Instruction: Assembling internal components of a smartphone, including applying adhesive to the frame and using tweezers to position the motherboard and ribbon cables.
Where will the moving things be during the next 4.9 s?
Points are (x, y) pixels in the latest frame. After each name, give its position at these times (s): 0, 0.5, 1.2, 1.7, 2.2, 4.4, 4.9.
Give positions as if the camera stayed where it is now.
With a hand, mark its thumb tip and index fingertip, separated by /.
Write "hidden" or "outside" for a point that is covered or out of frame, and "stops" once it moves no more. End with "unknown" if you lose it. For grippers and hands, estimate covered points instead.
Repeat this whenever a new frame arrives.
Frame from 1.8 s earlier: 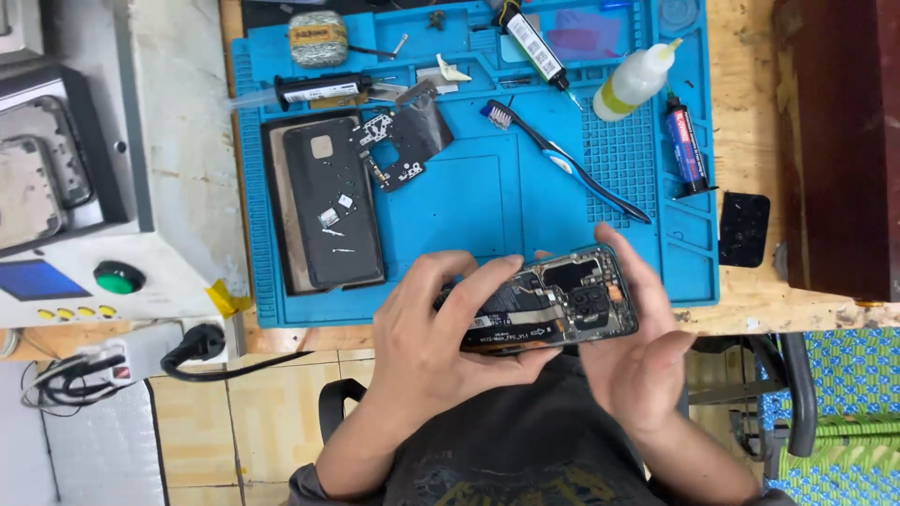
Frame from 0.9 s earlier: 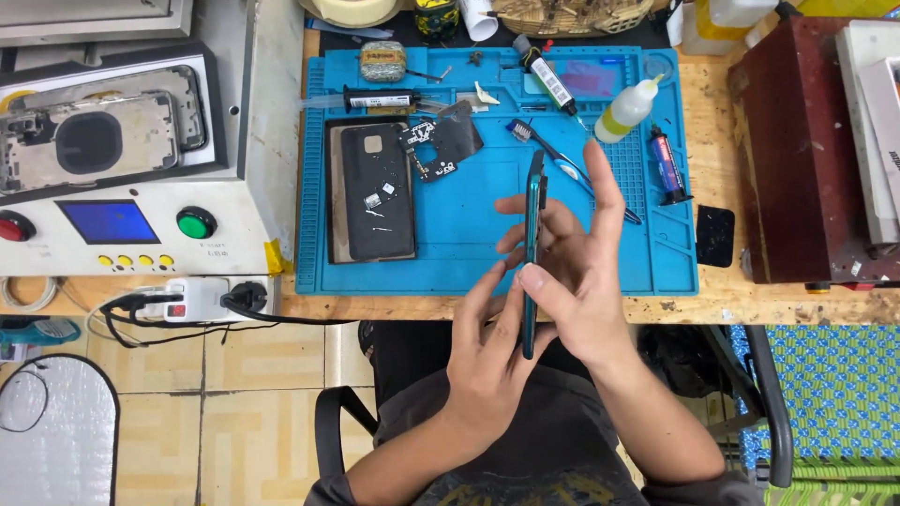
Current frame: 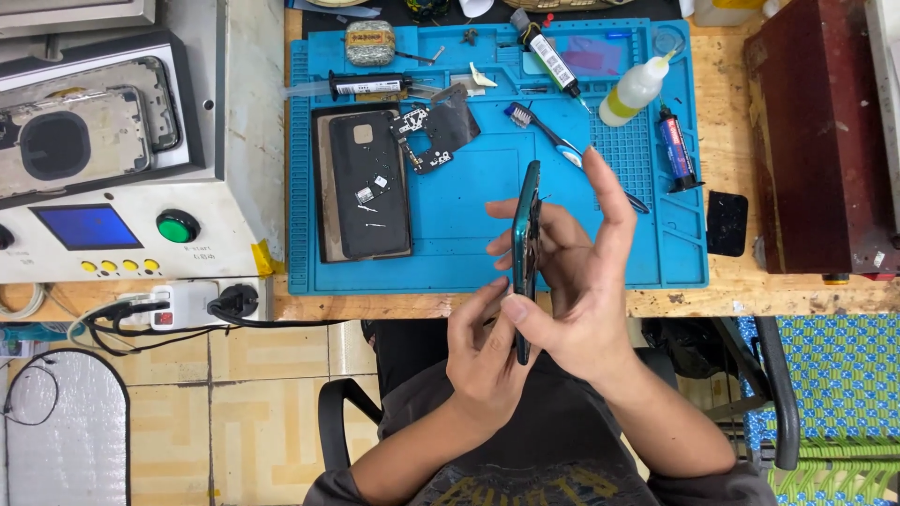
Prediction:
left hand: (539, 323)/(511, 298) (536, 324)/(509, 303) (539, 323)/(511, 300) (540, 323)/(513, 296) (520, 339)/(478, 257) (494, 298)/(474, 232) (460, 290)/(457, 249)
right hand: (511, 297)/(588, 163) (506, 297)/(573, 166) (508, 284)/(574, 165) (506, 278)/(571, 166) (615, 252)/(625, 173) unknown

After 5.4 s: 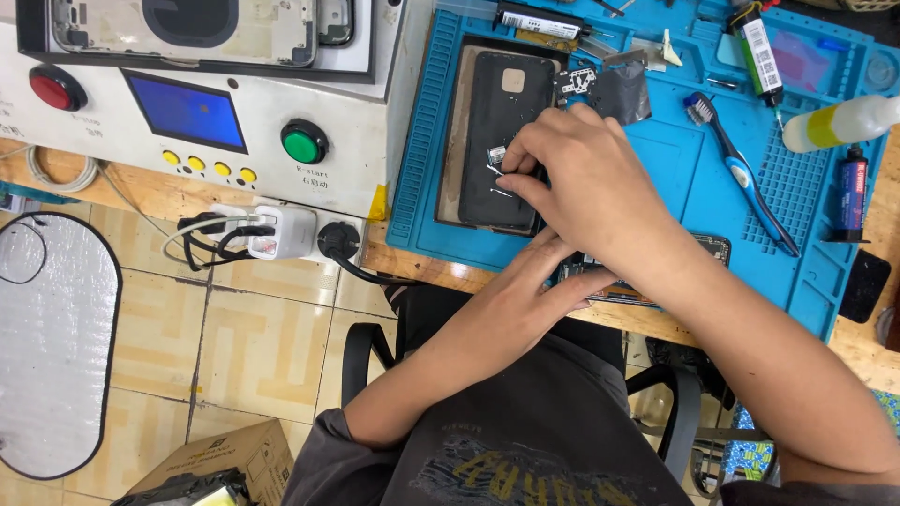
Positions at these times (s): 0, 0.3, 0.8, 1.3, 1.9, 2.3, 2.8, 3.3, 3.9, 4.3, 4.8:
small notched metal strip: (495, 170) (494, 167) (547, 277) (462, 252) (495, 194) (492, 190) stops
thin hooked metal strip: (501, 193) (501, 193) (501, 193) (499, 189) (527, 198) (620, 279) (640, 337) (641, 342) (644, 345) hidden hidden
left hand: (593, 299)/(633, 267) (590, 297)/(622, 256) (550, 311)/(535, 268) (461, 270)/(464, 255) (500, 212)/(509, 189) (545, 212)/(563, 187) (691, 356)/(696, 337) (686, 343)/(685, 326) (705, 345)/(708, 322) (725, 315)/(730, 289) (742, 305)/(739, 282)
right hand: (504, 181)/(510, 172) (507, 169)/(512, 166) (565, 286)/(572, 274) (512, 206)/(524, 191) (551, 205)/(559, 205) (659, 298)/(706, 278) (679, 357)/(733, 344) (689, 362)/(766, 357) (707, 353)/(757, 354) (729, 320)/(751, 312) (731, 308)/(735, 308)

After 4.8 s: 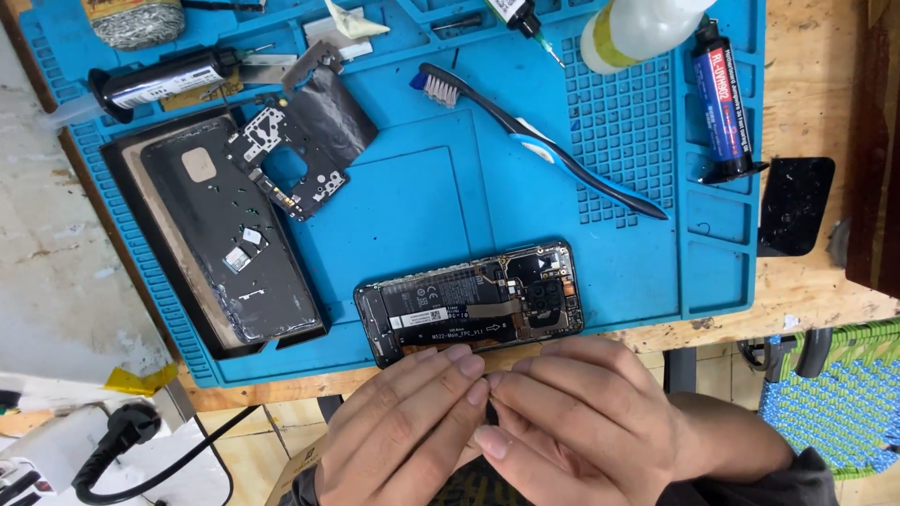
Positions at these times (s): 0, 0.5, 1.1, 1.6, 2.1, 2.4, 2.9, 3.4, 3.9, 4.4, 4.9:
opened teal smartphone: (470, 304) (470, 304) (462, 303) (469, 317) (472, 344) (477, 343) (473, 340) (471, 352) (473, 321) (470, 323) (458, 337)
left hand: (495, 424)/(490, 387) (401, 409)/(387, 391) (463, 389)/(423, 350) (464, 368)/(462, 363) (484, 355)/(471, 382) (488, 359)/(469, 382) (466, 379)/(471, 387) (473, 372)/(485, 389) (490, 380)/(500, 319) (486, 383)/(504, 340) (486, 382)/(493, 352)
right hand: (500, 414)/(485, 434) (493, 325)/(488, 306) (554, 259)/(556, 244) (579, 325)/(574, 277) (579, 338)/(582, 325) (575, 330)/(579, 316) (542, 340)/(537, 301) (547, 364)/(537, 335) outside/(870, 442) outside outside

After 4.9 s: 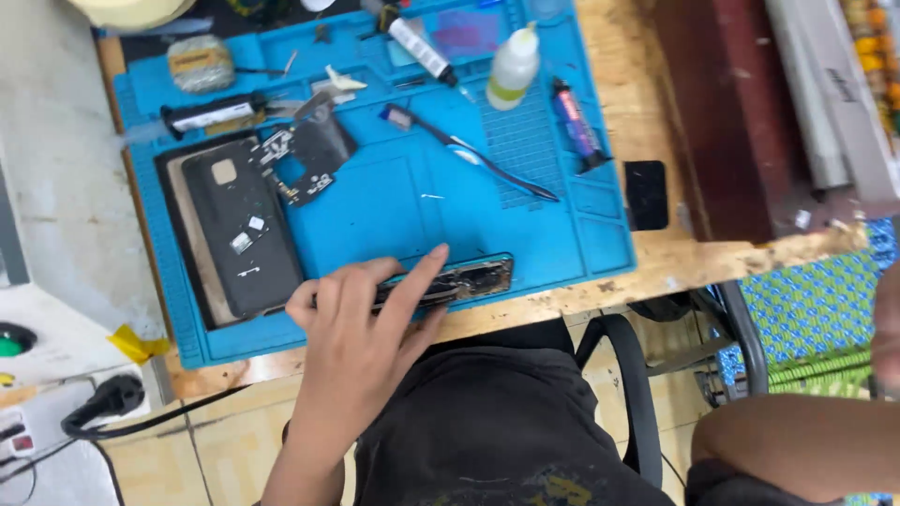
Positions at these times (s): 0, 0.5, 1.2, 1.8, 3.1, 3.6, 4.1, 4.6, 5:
opened teal smartphone: (422, 290) (414, 261) (409, 254) (410, 257) (418, 250) stops
metal tweezers: hidden (588, 239) (569, 255) (572, 256) (579, 272) (574, 267) (575, 269) (564, 263) (568, 268)
left hand: (441, 300)/(440, 248) (439, 261)/(440, 228) (436, 258)/(439, 220) (437, 262)/(439, 220) (440, 247)/(471, 221) (440, 250)/(457, 223) (438, 250)/(458, 226) (443, 254)/(448, 214) (448, 255)/(448, 215)
right hand: (887, 387)/(827, 341) (568, 250)/(565, 238) (554, 282)/(522, 242) (560, 285)/(522, 243) (553, 307)/(518, 250) (546, 299)/(512, 244) (558, 307)/(514, 246) (549, 288)/(505, 247) (547, 307)/(503, 251)

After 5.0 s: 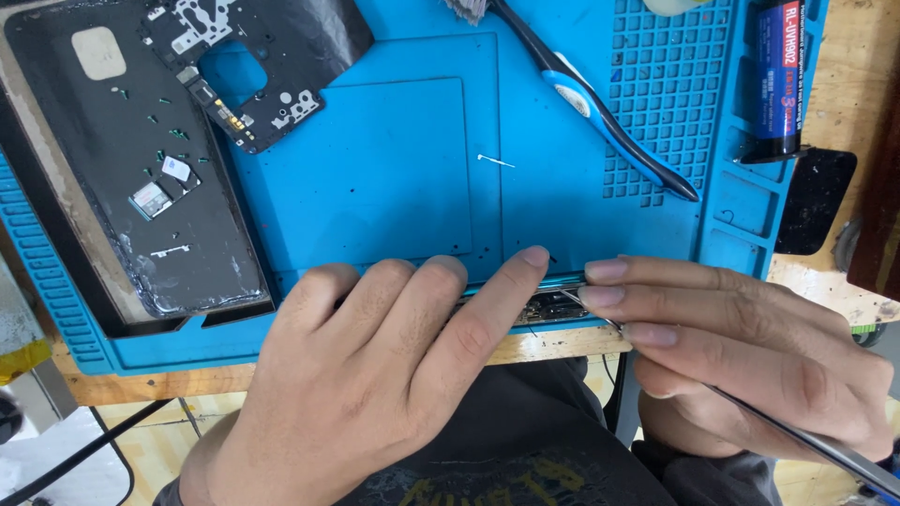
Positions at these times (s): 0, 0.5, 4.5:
left hand: (512, 312)/(530, 254) (500, 310)/(531, 256) (55, 361)/(53, 356)

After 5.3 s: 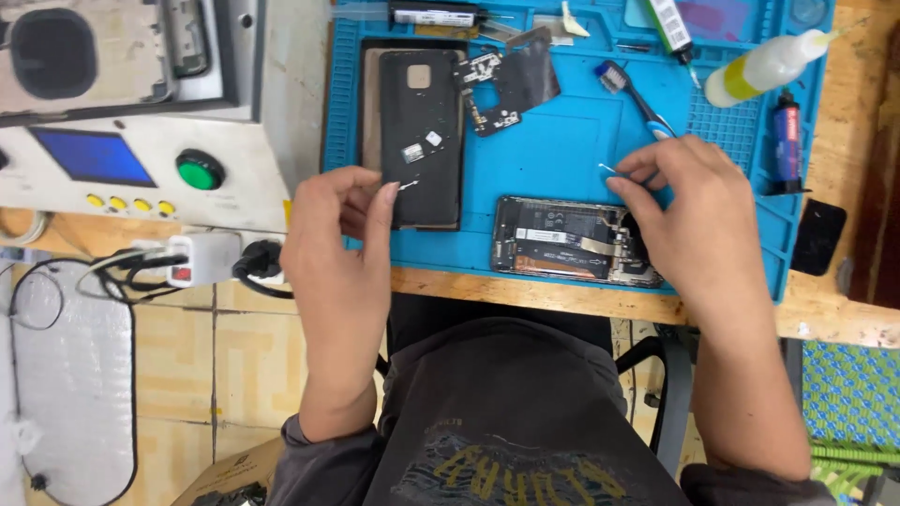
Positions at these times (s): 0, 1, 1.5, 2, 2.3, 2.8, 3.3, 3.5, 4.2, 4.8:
thin hooked metal strip: (607, 169) (623, 172) (666, 182) (668, 320) (655, 337) (656, 346) hidden hidden hidden hidden
left hand: (388, 190)/(374, 183) (548, 233)/(541, 214) (560, 236)/(556, 216) (651, 327)/(659, 312) (639, 338)/(646, 328) (648, 349)/(652, 347) (638, 297)/(622, 282) (629, 267)/(620, 279) (578, 216)/(586, 176) (602, 209)/(606, 173)
right hand: (613, 183)/(625, 174) (625, 177)/(639, 171) (670, 192)/(680, 195) (668, 339)/(723, 318) (650, 361)/(709, 337) (713, 370)/(701, 348) (661, 262)/(663, 253) (676, 228)/(655, 246) (658, 191)/(654, 181) (655, 182)/(649, 182)

